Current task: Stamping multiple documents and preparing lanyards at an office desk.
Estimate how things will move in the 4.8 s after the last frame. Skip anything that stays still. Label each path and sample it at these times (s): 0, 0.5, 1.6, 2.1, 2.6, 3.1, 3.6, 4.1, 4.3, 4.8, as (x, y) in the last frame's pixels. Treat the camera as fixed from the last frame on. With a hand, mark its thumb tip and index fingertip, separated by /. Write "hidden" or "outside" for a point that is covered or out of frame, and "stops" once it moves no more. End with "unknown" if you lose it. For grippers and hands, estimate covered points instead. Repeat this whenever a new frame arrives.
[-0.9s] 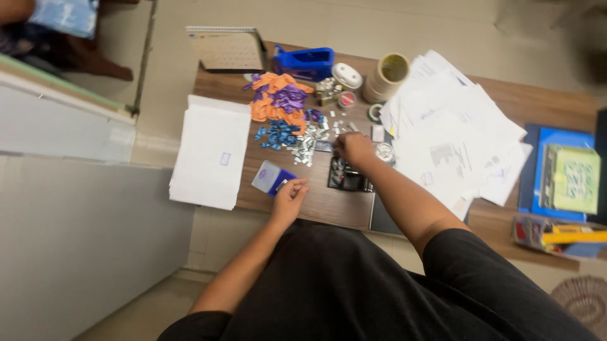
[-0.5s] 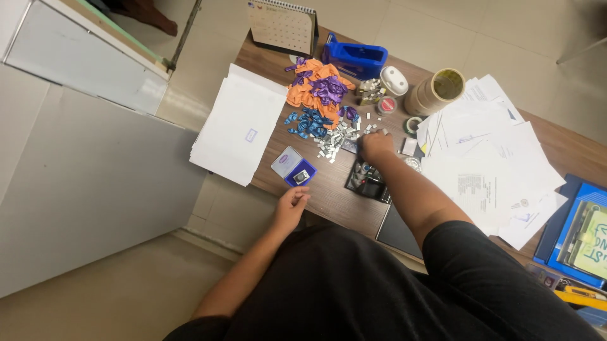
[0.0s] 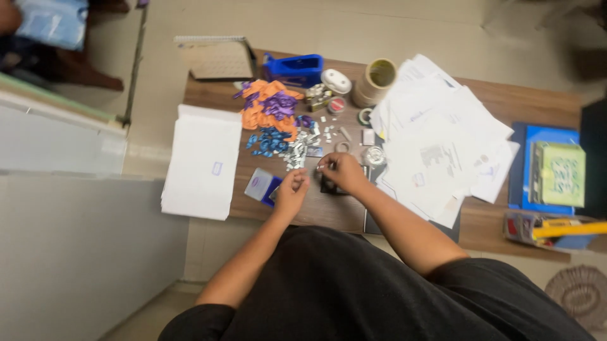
small silver metal clip: (321, 168) (349, 167) hidden hidden hidden hidden hidden hidden hidden hidden
small silver metal clip: hidden hidden hidden hidden (343, 155) (380, 162) (374, 171) (340, 146) hidden hidden
left hand: (308, 181)/(306, 172) (345, 166)/(344, 164) (323, 179)/(326, 173) (317, 182)/(319, 176) (341, 161)/(341, 153) (349, 148)/(348, 144) (335, 160)/(336, 152) (311, 173)/(311, 167) (302, 185)/(303, 178) (287, 193)/(288, 187)
right hand: (322, 169)/(322, 168) (355, 177)/(356, 163) (373, 139)/(370, 137) (371, 134)/(371, 129) (344, 160)/(347, 155) (378, 164)/(379, 159) (375, 176)/(374, 169) (342, 151)/(343, 147) (333, 148)/(338, 142) (337, 142)/(337, 137)

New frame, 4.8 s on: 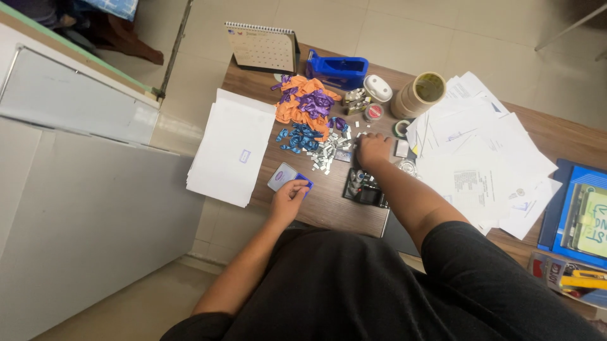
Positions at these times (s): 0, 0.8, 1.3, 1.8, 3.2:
small silver metal clip: hidden (346, 140) (348, 165) (413, 194) hidden
left hand: (306, 189)/(307, 183) (314, 181)/(317, 175) (346, 170)/(348, 163) (372, 160)/(375, 154) (291, 195)/(293, 188)
right hand: (362, 146)/(362, 141) (351, 141)/(351, 137) (354, 170)/(353, 165) (412, 198)/(411, 191) (351, 152)/(354, 150)

